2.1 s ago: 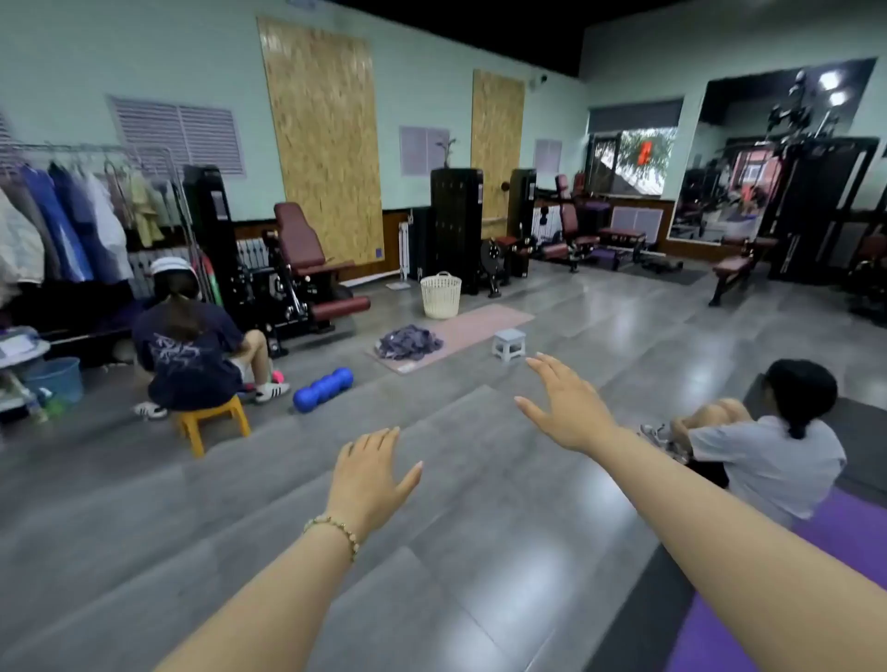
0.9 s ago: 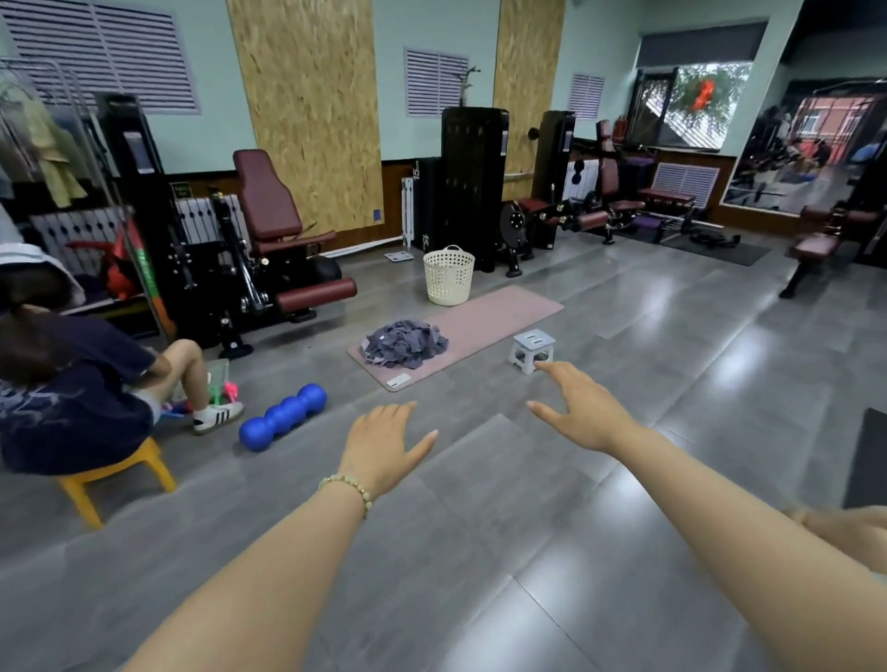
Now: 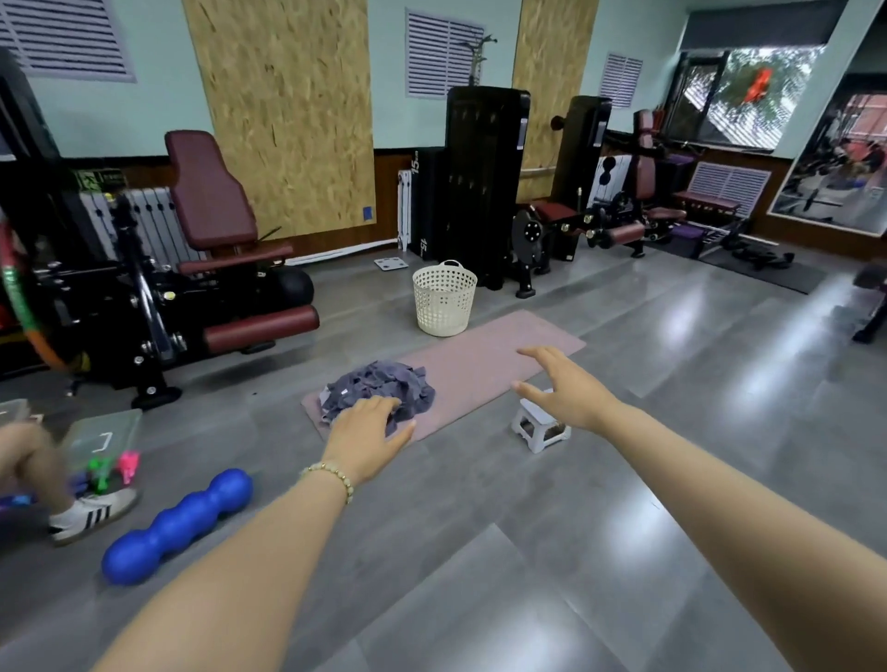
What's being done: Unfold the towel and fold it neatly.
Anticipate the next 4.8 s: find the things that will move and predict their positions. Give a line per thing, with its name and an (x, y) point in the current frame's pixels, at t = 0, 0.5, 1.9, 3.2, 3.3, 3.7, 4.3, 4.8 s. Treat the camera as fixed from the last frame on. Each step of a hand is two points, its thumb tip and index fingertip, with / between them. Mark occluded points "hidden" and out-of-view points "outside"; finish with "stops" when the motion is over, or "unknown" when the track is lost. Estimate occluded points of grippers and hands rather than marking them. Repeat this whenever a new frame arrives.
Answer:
grey-blue towel with white logo: (385, 387) (385, 387) (385, 387) (385, 387) (385, 387) (385, 387) (391, 392) (421, 367)
left hand: (418, 422)/(399, 406) (466, 300)/(459, 295) (465, 226)/(457, 228) (455, 277)/(443, 284) (455, 293)/(442, 298) (429, 345)/(417, 350) (410, 361)/(404, 369) (436, 320)/(438, 320)
right hand: (513, 381)/(518, 346) (527, 279)/(529, 264) (487, 218)/(482, 214) (468, 270)/(457, 268) (465, 284)/(454, 283) (443, 340)/(433, 339) (435, 357)/(425, 362) (439, 315)/(431, 320)

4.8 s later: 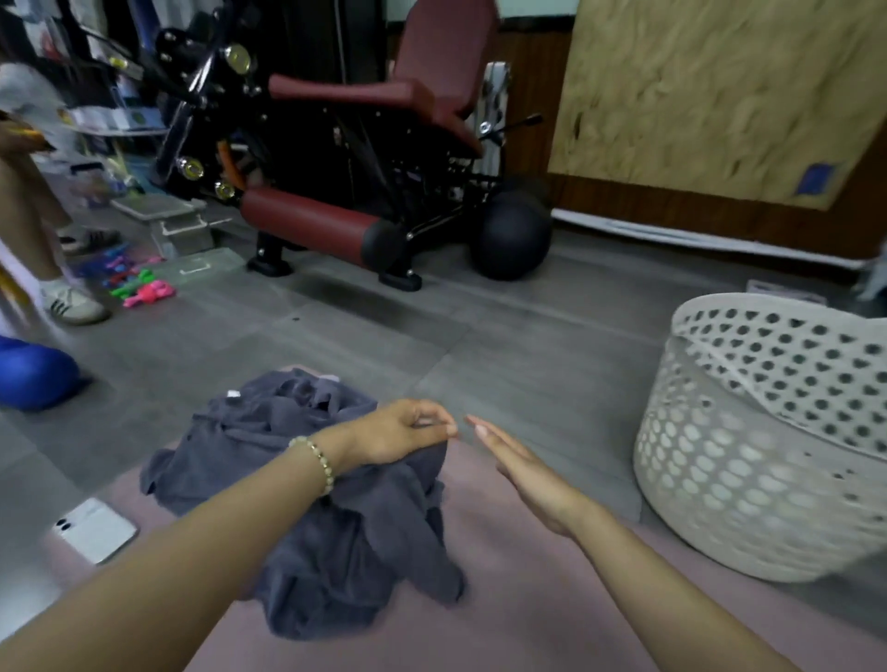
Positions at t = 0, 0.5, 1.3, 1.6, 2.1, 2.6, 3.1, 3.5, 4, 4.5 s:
grey-blue towel with white logo: (371, 520) (711, 664) hidden hidden outside outside outside outside outside outside
left hand: (451, 429)/(458, 438) (843, 348)/(846, 350) unknown
right hand: (479, 424)/(465, 415) outside/(871, 657) unknown

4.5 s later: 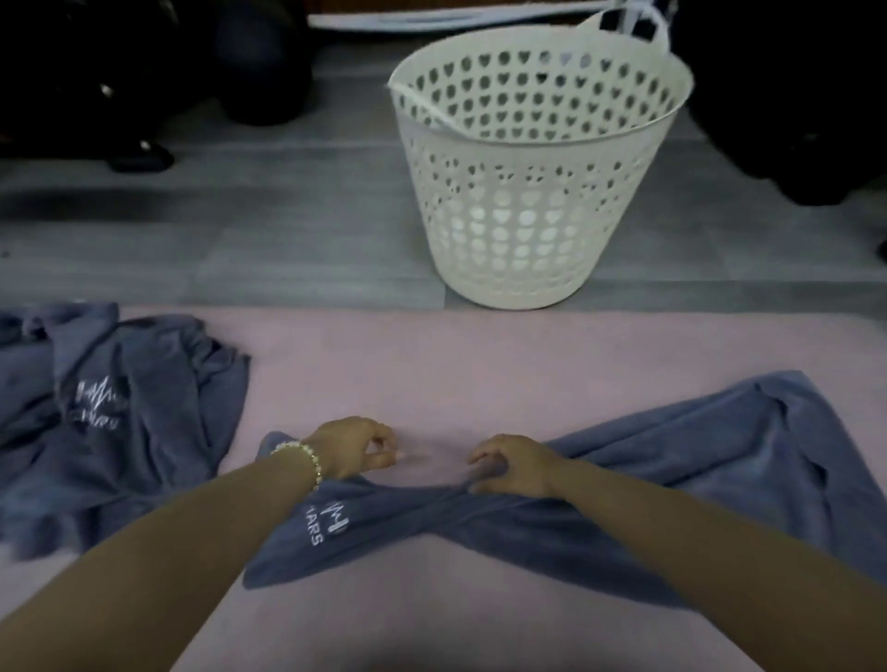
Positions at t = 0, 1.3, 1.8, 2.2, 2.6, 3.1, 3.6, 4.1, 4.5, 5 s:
grey-blue towel with white logo: (582, 506) (514, 449) (504, 461) (476, 442) (438, 470) (417, 446) (442, 445) (488, 450) (602, 497) (684, 511)
left hand: (398, 458)/(394, 454) (315, 413)/(278, 411) (304, 453)/(290, 442) (260, 441)/(269, 456) (280, 412)/(284, 433) (310, 384)/(299, 399) (283, 433)/(271, 448) (303, 391)/(338, 419) (547, 368)/(530, 388) (808, 452)/(787, 464)
right hand: (469, 488)/(469, 461) (399, 418)/(400, 411) (370, 482)/(380, 481) (354, 485)/(356, 496) (373, 388)/(378, 383) (389, 351)/(397, 355) (344, 391)/(341, 390) (321, 423)/(313, 429) (562, 387)/(554, 418) (860, 512)/(835, 531)

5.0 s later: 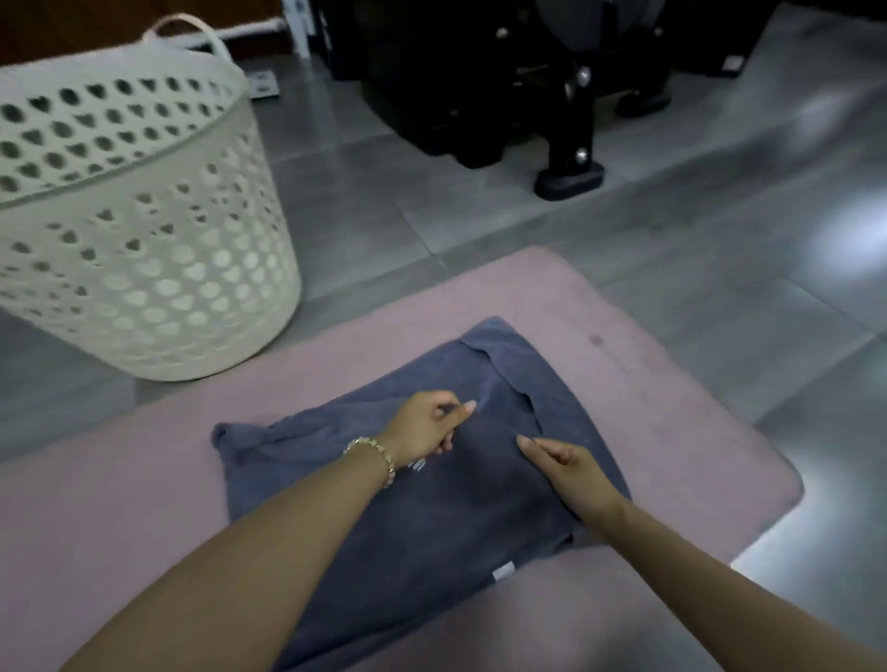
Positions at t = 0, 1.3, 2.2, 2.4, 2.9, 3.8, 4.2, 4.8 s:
grey-blue towel with white logo: (423, 506) (447, 482) (437, 482) (440, 474) (463, 463) (450, 477) (439, 494) (443, 493)
left hand: (473, 403)/(459, 425) (485, 386)/(471, 367) (417, 399)/(409, 416) (442, 350)/(443, 356) (473, 345)/(452, 327) (477, 353)/(462, 379) (481, 369)/(481, 405) (524, 353)/(521, 399)
right hand: (518, 440)/(508, 467) (547, 409)/(556, 398) (446, 404)/(475, 425) (463, 370)/(453, 397) (517, 365)/(531, 358) (503, 374)/(495, 404) (519, 385)/(524, 406) (517, 374)/(523, 375)

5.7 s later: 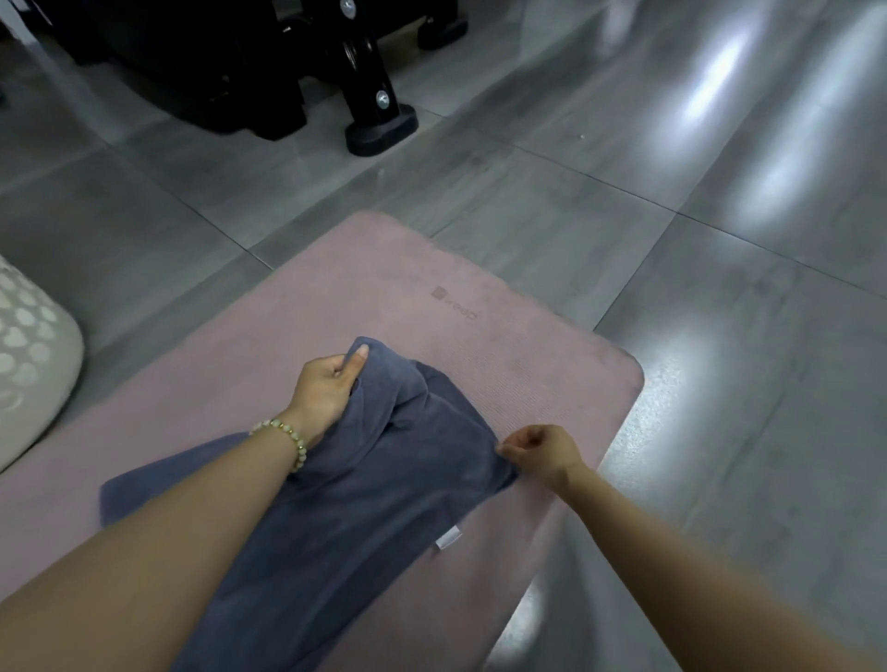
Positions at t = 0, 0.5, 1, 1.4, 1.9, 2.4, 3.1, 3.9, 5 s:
grey-blue towel with white logo: (340, 513) (333, 514) (338, 509) (169, 464) hidden hidden hidden outside outside
left hand: (366, 345)/(343, 378) (378, 358)/(362, 393) (386, 356)/(359, 385) outside unknown
right hand: (500, 450)/(506, 453) (495, 459)/(514, 463) (475, 450)/(500, 460) (396, 348)/(419, 366) unknown

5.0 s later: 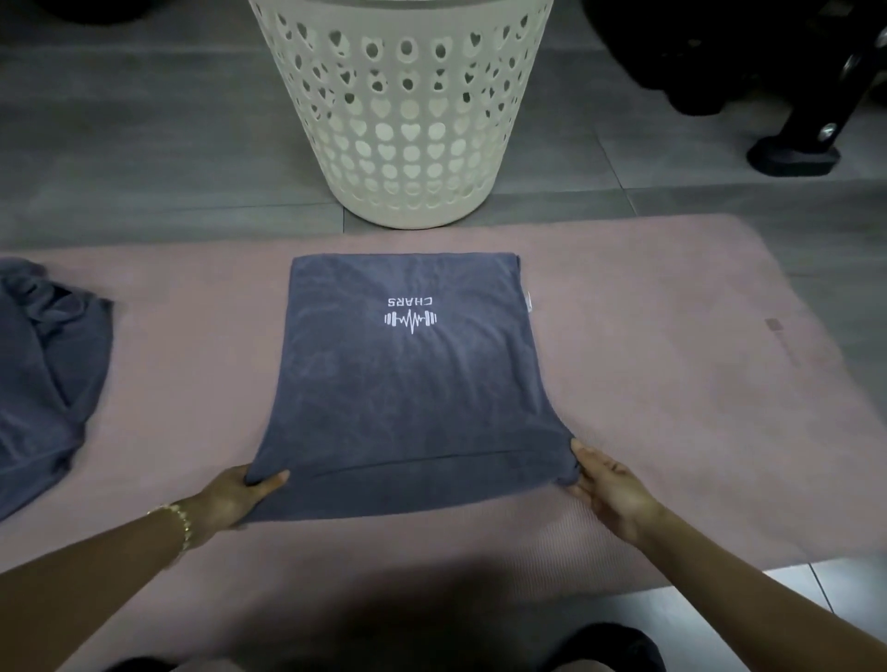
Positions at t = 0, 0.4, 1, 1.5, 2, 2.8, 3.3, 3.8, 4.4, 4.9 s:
grey-blue towel with white logo: (410, 395) (407, 392) (413, 393) (416, 400) (408, 400) (410, 331) (407, 369) (408, 396) (405, 366) (409, 366)
left hand: (292, 469)/(287, 473) (425, 458)/(413, 420) (469, 477)/(458, 432) (321, 448)/(264, 437) (307, 483)/(305, 473) (308, 368)/(292, 386) (287, 400)/(295, 405) (304, 392)/(301, 366) (282, 305)/(288, 306) (291, 333)/(291, 344)
right hand: (569, 442)/(552, 446) (544, 490)/(554, 506) (568, 498)/(574, 518) (539, 463)/(556, 471) (518, 483)/(533, 474) (514, 363)/(525, 375) (522, 409)/(521, 403) (518, 369)/(525, 359) (527, 294)/(528, 299) (521, 321)/(529, 333)

